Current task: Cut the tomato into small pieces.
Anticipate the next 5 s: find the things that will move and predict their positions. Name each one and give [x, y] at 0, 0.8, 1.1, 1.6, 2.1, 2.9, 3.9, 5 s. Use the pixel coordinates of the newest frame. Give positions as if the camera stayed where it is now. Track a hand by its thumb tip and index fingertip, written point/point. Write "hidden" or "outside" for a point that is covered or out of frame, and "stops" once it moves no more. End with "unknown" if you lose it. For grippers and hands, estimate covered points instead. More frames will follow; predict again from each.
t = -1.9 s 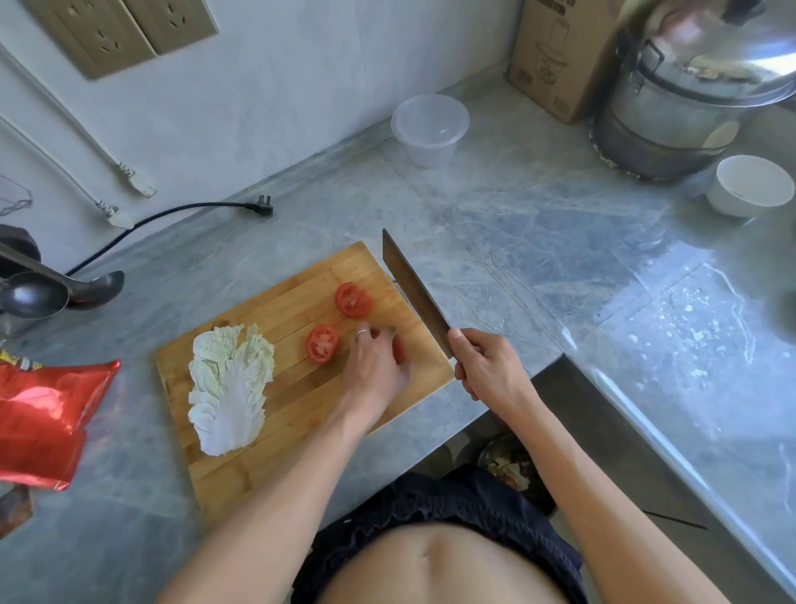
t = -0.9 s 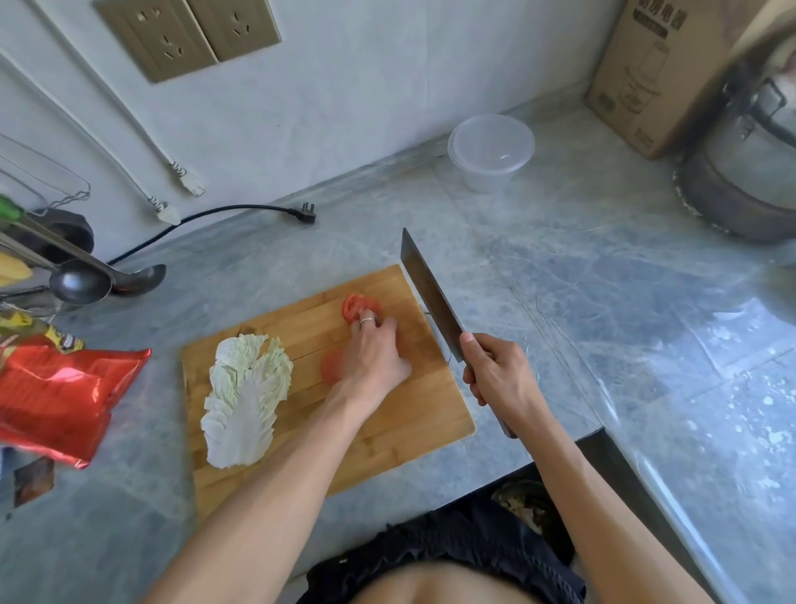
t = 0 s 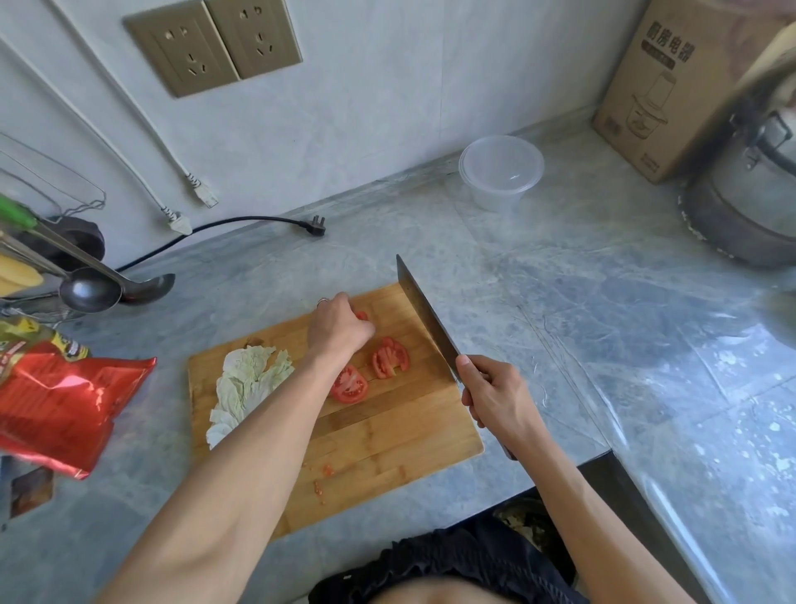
cleaver knife: [429, 319] [458, 362] [459, 386] [439, 420] [438, 409] [430, 410] [438, 399] [421, 395]
round tomato slice: [361, 316] [414, 419] [417, 421] [434, 417] [439, 412] [437, 415] [436, 412] [440, 408]
left hand: [362, 329]/[353, 314] [426, 431]/[401, 382] [416, 437]/[410, 406] [430, 431]/[430, 413] [435, 421]/[430, 407] [425, 420]/[427, 418] [424, 425]/[429, 417] [419, 420]/[427, 413]
right hand: [462, 354]/[455, 382] [491, 410]/[477, 429] [492, 443]/[476, 466] [476, 487]/[477, 541] [473, 473]/[471, 517] [466, 476]/[456, 507] [465, 466]/[463, 513] [447, 458]/[441, 492]

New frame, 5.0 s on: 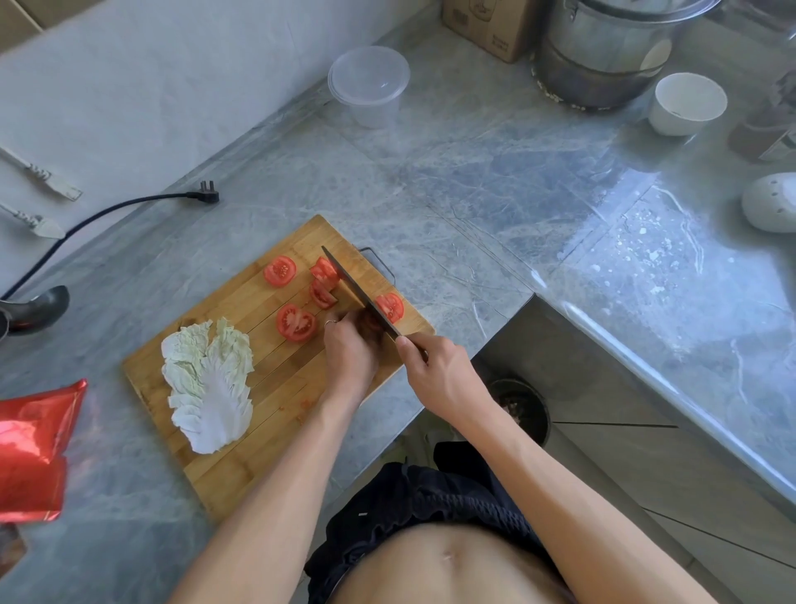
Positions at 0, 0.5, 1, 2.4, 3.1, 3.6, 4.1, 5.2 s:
cleaver knife: [362, 294] [370, 302] [406, 259] [361, 228] [356, 228] [382, 265] [402, 298] [379, 292]
round tomato slice: [387, 309] [386, 311] [381, 310] [350, 296] [340, 296] stops
small round tomato slice: [280, 270] [280, 270] [280, 270] [280, 270] [283, 272] [367, 324] [383, 332] [386, 318]
left hand: [372, 327]/[377, 320] [374, 325]/[374, 316] [386, 328]/[362, 302] [336, 276]/[337, 261] [283, 279]/[276, 262] [360, 330]/[353, 317] [379, 344]/[373, 324] [389, 322]/[385, 312]
right hand: [401, 336]/[407, 367] [412, 345]/[428, 380] [443, 292]/[442, 328] [397, 252]/[399, 279] [391, 253]/[393, 285] [417, 291]/[417, 325] [440, 342]/[427, 352] [421, 332]/[414, 350]

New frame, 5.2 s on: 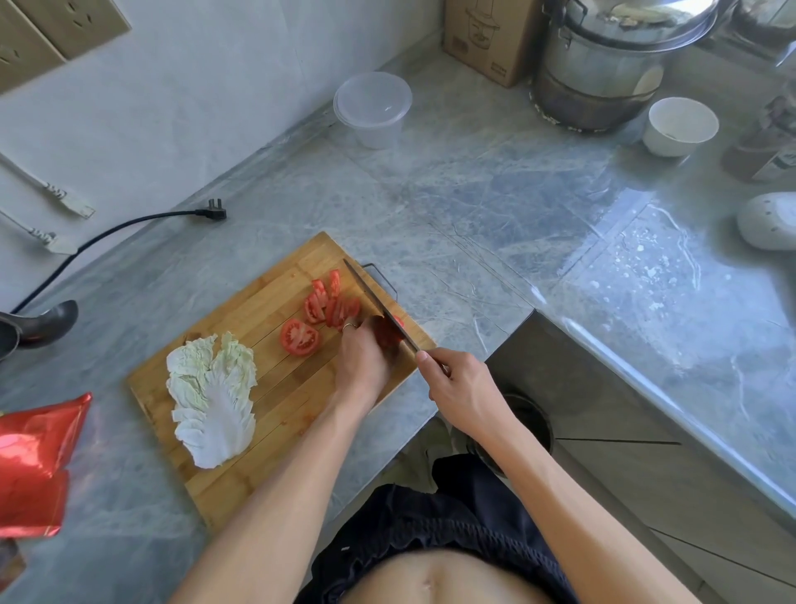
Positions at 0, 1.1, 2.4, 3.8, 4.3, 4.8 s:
cleaver knife: [382, 308] [389, 295] [363, 307] [415, 260] [361, 246] [331, 259]
small round tomato slice: [388, 333] [384, 333] [393, 327] [400, 321] [379, 319] [357, 316]
left hand: [391, 336]/[388, 327] [381, 347]/[382, 336] [383, 338]/[385, 331] [392, 334]/[402, 320] [348, 342]/[371, 328] [313, 357]/[274, 326]
right hand: [422, 347]/[416, 365] [423, 334]/[427, 368] [398, 353]/[396, 383] [448, 298]/[440, 330] [399, 277]/[397, 305] [374, 286]/[382, 312]

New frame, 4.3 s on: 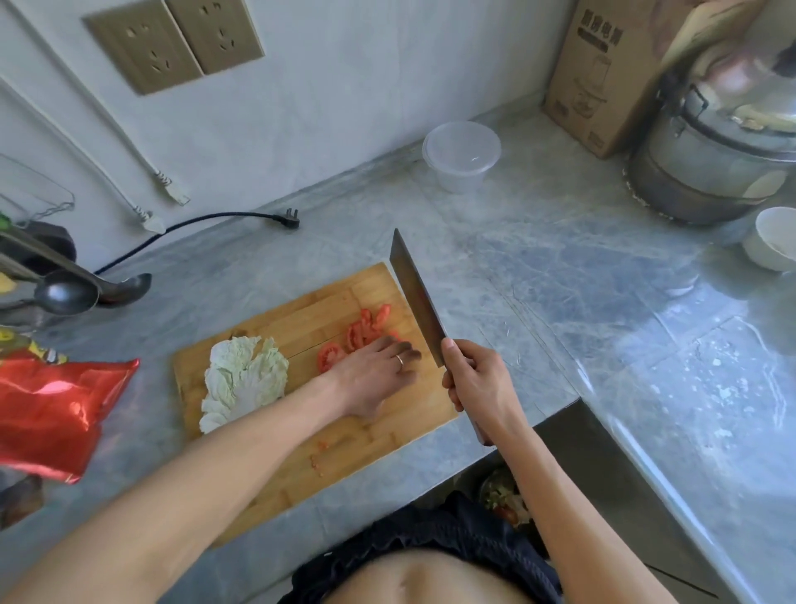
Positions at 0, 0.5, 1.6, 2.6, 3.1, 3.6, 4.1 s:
cleaver knife: [417, 296] [385, 302] [390, 345] [331, 409] [322, 409] [324, 410] [327, 402]
large round tomato slice: [330, 357] [333, 362] [334, 382] [353, 410] stops
small round tomato slice: [416, 366] [396, 358] stops
left hand: [379, 380]/[405, 371] [343, 386]/[315, 346] [348, 386]/[334, 380] [363, 429]/[351, 411] [364, 429]/[349, 412] [365, 430]/[350, 411] [365, 426]/[350, 404]
right hand: [447, 336]/[439, 364] [420, 338]/[422, 367] [428, 386]/[419, 404] [379, 462]/[377, 470] [369, 457]/[377, 488] [371, 450]/[382, 494] [371, 447]/[375, 480]

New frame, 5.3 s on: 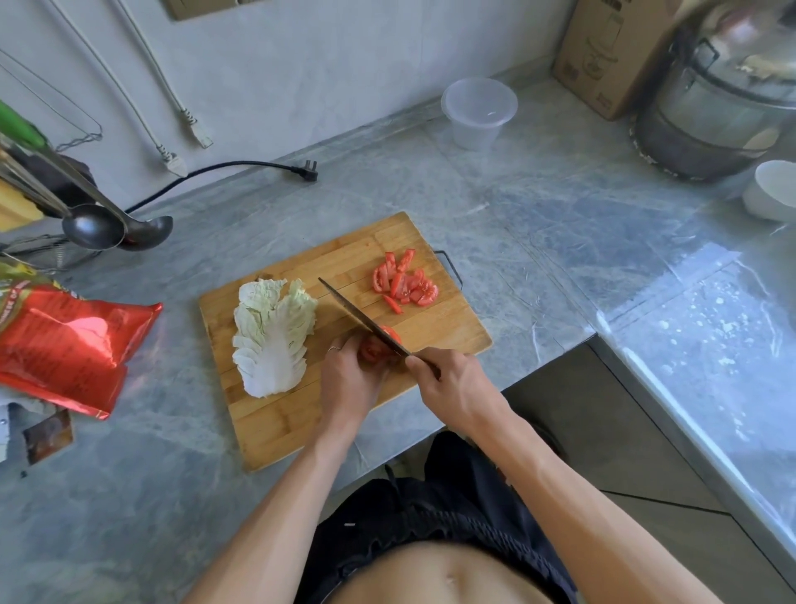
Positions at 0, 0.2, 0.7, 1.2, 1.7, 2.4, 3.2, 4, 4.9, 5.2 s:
cleaver knife: [363, 318] [369, 327] [352, 314] [361, 302] [373, 298] [363, 315] [368, 315] [360, 311] [354, 316] [357, 317]
left hand: [397, 354]/[381, 340] [400, 351]/[380, 335] [397, 347]/[380, 340] [396, 352]/[378, 343] [397, 350]/[367, 328] [385, 354]/[375, 338] [387, 347]/[372, 336] [385, 350]/[369, 334] stops
right hand: [412, 354]/[411, 375] [419, 362]/[421, 380] [401, 347]/[402, 363] [409, 332]/[407, 344] [425, 338]/[432, 365] [413, 352]/[436, 384] [417, 341]/[434, 372] [407, 338]/[424, 369] [409, 349]/[408, 365] [408, 347]/[413, 368]

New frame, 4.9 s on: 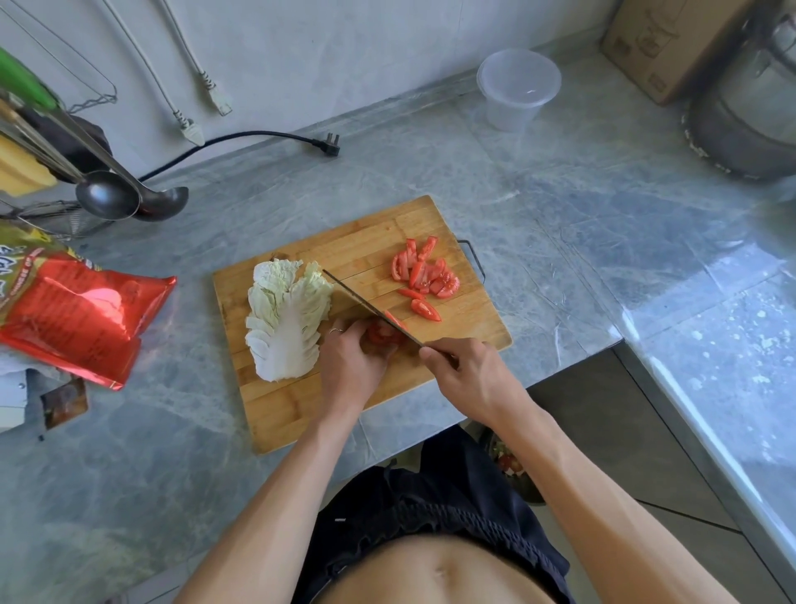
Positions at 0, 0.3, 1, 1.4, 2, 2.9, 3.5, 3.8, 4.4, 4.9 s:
cleaver knife: [372, 309] [374, 310] [376, 308] [376, 314] [369, 308] [368, 315] [357, 315] [371, 316] [378, 291] [383, 309]
right hand: [427, 347]/[425, 363] [426, 345]/[429, 367] [427, 349]/[437, 379] [431, 354]/[450, 385] [419, 344]/[443, 378] [418, 351]/[434, 385] [410, 353]/[406, 368] [424, 355]/[426, 372] [427, 332]/[426, 348] [434, 347]/[437, 367]

